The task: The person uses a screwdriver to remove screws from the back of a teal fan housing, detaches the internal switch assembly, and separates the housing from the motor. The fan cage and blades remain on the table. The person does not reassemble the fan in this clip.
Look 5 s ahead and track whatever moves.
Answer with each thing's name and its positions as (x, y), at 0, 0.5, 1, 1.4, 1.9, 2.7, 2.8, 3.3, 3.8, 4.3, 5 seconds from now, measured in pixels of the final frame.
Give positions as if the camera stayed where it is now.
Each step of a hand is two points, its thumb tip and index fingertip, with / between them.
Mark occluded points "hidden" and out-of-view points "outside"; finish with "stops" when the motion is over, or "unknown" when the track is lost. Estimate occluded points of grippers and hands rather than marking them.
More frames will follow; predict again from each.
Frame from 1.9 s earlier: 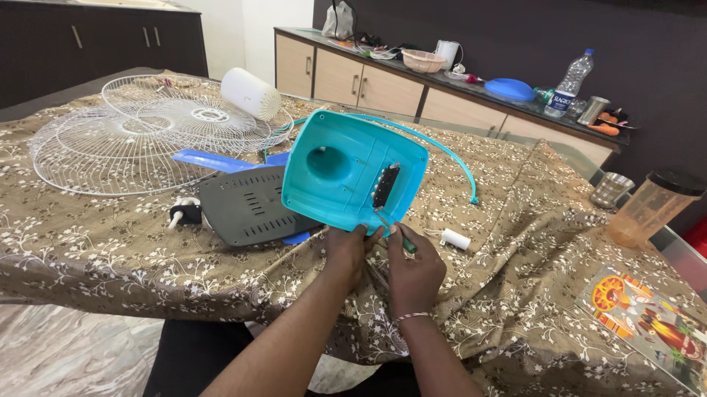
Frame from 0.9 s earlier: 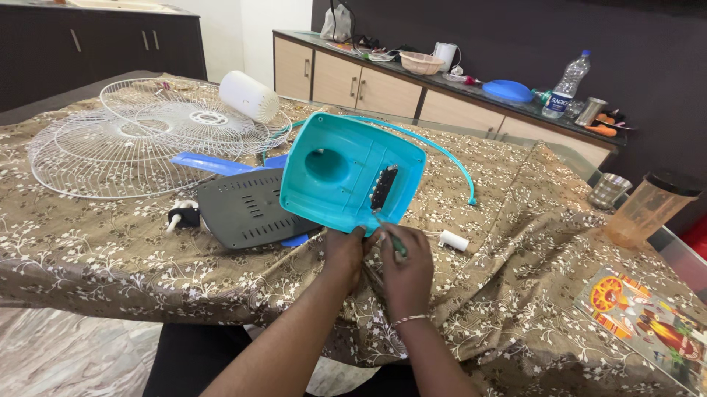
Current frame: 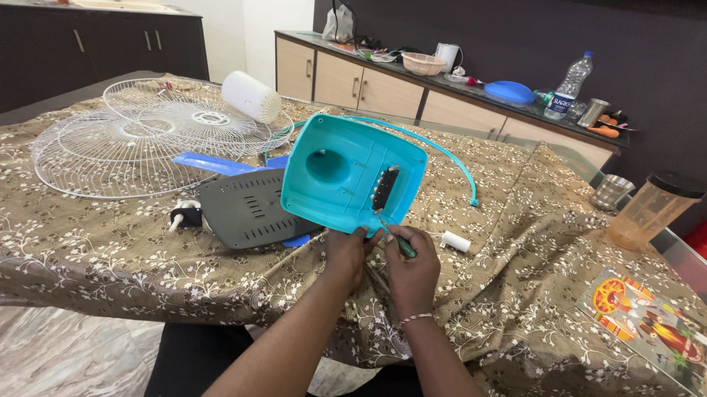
green-handled screwdriver: (400, 241) (400, 240) (401, 240) (399, 243) (395, 243) (392, 220) (391, 218) (385, 220) stops
right hand: (391, 240)/(390, 230) (390, 237)/(391, 227) (396, 229)/(395, 229) (392, 236)/(395, 242) (381, 239)/(381, 226) (375, 217)/(387, 223) (376, 215)/(388, 220) (371, 219)/(383, 216) (375, 217)/(384, 213) (376, 215)/(387, 216) (376, 217)/(384, 209)

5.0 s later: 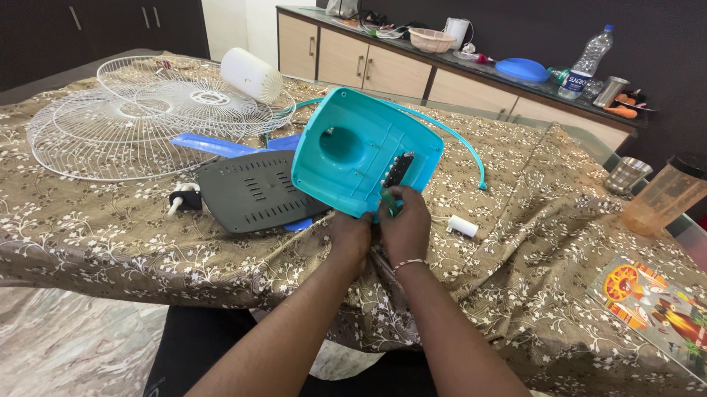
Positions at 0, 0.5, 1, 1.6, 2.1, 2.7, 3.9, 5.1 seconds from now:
teal fan base housing: (366, 153) (364, 154) (362, 155) (363, 154) (361, 159) (384, 161) (345, 186) (345, 186)
green-handled screwdriver: (390, 202) (387, 203) (389, 205) (390, 204) (407, 208) (403, 221) (377, 245) (378, 246)
left hand: (371, 215)/(365, 207) (372, 215)/(365, 207) (371, 212)/(360, 203) (372, 212)/(364, 202) (371, 214)/(369, 201) (379, 215)/(379, 207) (358, 237)/(366, 251) (292, 253)/(287, 251)
right hand: (381, 202)/(390, 193) (378, 200)/(392, 197) (379, 205)/(386, 198) (381, 204)/(388, 198) (398, 204)/(401, 195) (395, 220)/(397, 212) (373, 251)/(368, 236) (367, 253)/(372, 238)

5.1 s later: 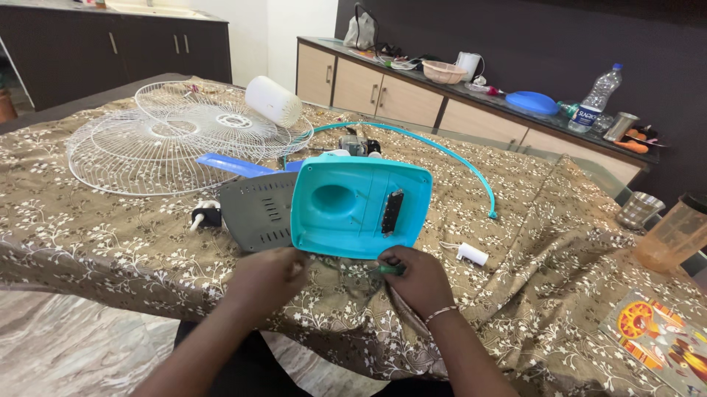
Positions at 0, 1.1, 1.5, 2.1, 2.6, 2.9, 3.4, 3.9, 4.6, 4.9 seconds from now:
green-handled screwdriver: (389, 267) (391, 268) (393, 264) (391, 221) (425, 229) (424, 235) (411, 211) stops
dark grey vented base plate: (264, 212) (258, 194) stops
left hand: (306, 270)/(301, 268) (261, 242)/(263, 235) (275, 197)/(275, 187) (350, 186)/(360, 154) (374, 191)/(382, 146) (394, 199)/(384, 165) (395, 194)/(389, 168) stops
right hand: (378, 273)/(383, 259) (380, 270)/(386, 259) (389, 267)/(388, 251) (375, 213)/(402, 201) (423, 205)/(417, 206) (410, 214)/(407, 219) (423, 218)/(414, 205) (422, 216)/(412, 204) (421, 215)/(401, 212) (423, 216)/(402, 212)

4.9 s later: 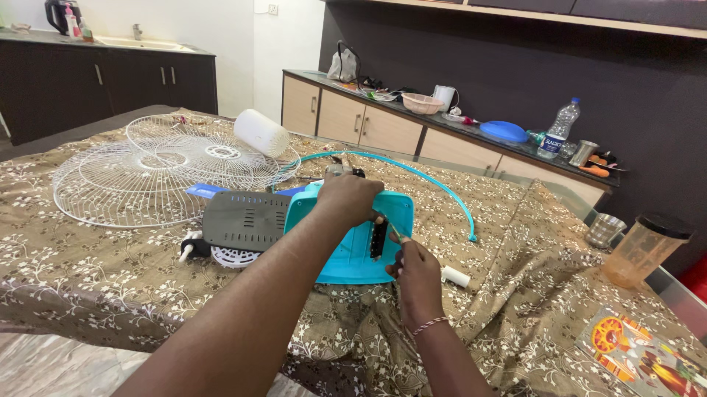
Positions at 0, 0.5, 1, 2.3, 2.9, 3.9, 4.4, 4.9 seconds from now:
green-handled screwdriver: (397, 234) (399, 234) (400, 233) (392, 228) (410, 236) (398, 237) (402, 237) (403, 248)
right hand: (408, 241)/(388, 237) (409, 240)/(393, 238) (410, 237)/(392, 234) (397, 230)/(398, 250) (398, 219)/(408, 237) (391, 232)/(398, 229) (389, 225)/(390, 227) (391, 245)/(395, 236)

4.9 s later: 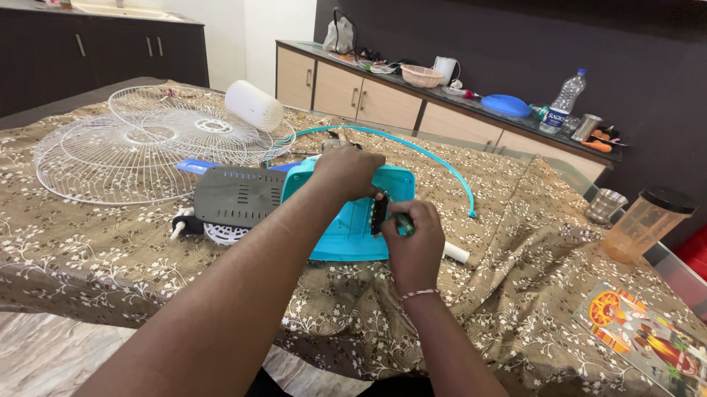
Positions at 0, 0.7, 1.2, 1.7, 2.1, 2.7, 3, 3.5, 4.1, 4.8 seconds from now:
green-handled screwdriver: (402, 223) (404, 219) (404, 223) (415, 215) (410, 224) (406, 219) (405, 214) (413, 200) (397, 195) (397, 195)
right hand: (390, 220)/(394, 211) (390, 204)/(393, 195) (390, 216)/(387, 213) (402, 205)/(409, 199) (396, 218)/(396, 211) (393, 206)/(396, 194) (396, 208)/(401, 185) (394, 191)/(402, 196) (385, 195)/(394, 196) (385, 198)/(392, 193)

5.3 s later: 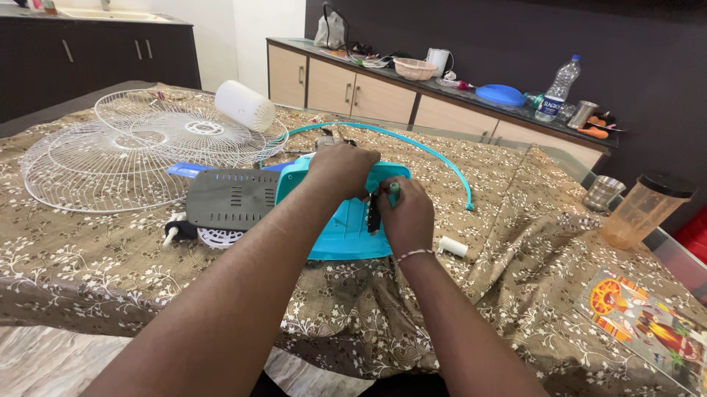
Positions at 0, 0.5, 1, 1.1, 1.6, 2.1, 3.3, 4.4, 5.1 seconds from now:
green-handled screwdriver: (393, 191) (391, 192) (396, 195) (396, 196) (397, 195) (397, 217) (389, 245) (389, 252) (390, 254)
left hand: (362, 201)/(371, 165) (365, 202)/(372, 166) (367, 197)/(373, 166) (369, 197)/(374, 165) (373, 199)/(373, 167) (366, 198)/(368, 169) (363, 253)/(377, 237) (247, 252)/(242, 251) (255, 264)/(266, 249)
right hand: (380, 194)/(385, 187) (380, 196)/(382, 189) (383, 198)/(387, 190) (383, 196)/(387, 189) (383, 199)/(383, 194) (383, 219)/(386, 211) (381, 249)/(390, 226) (379, 246)/(377, 235) (380, 248)/(379, 238)

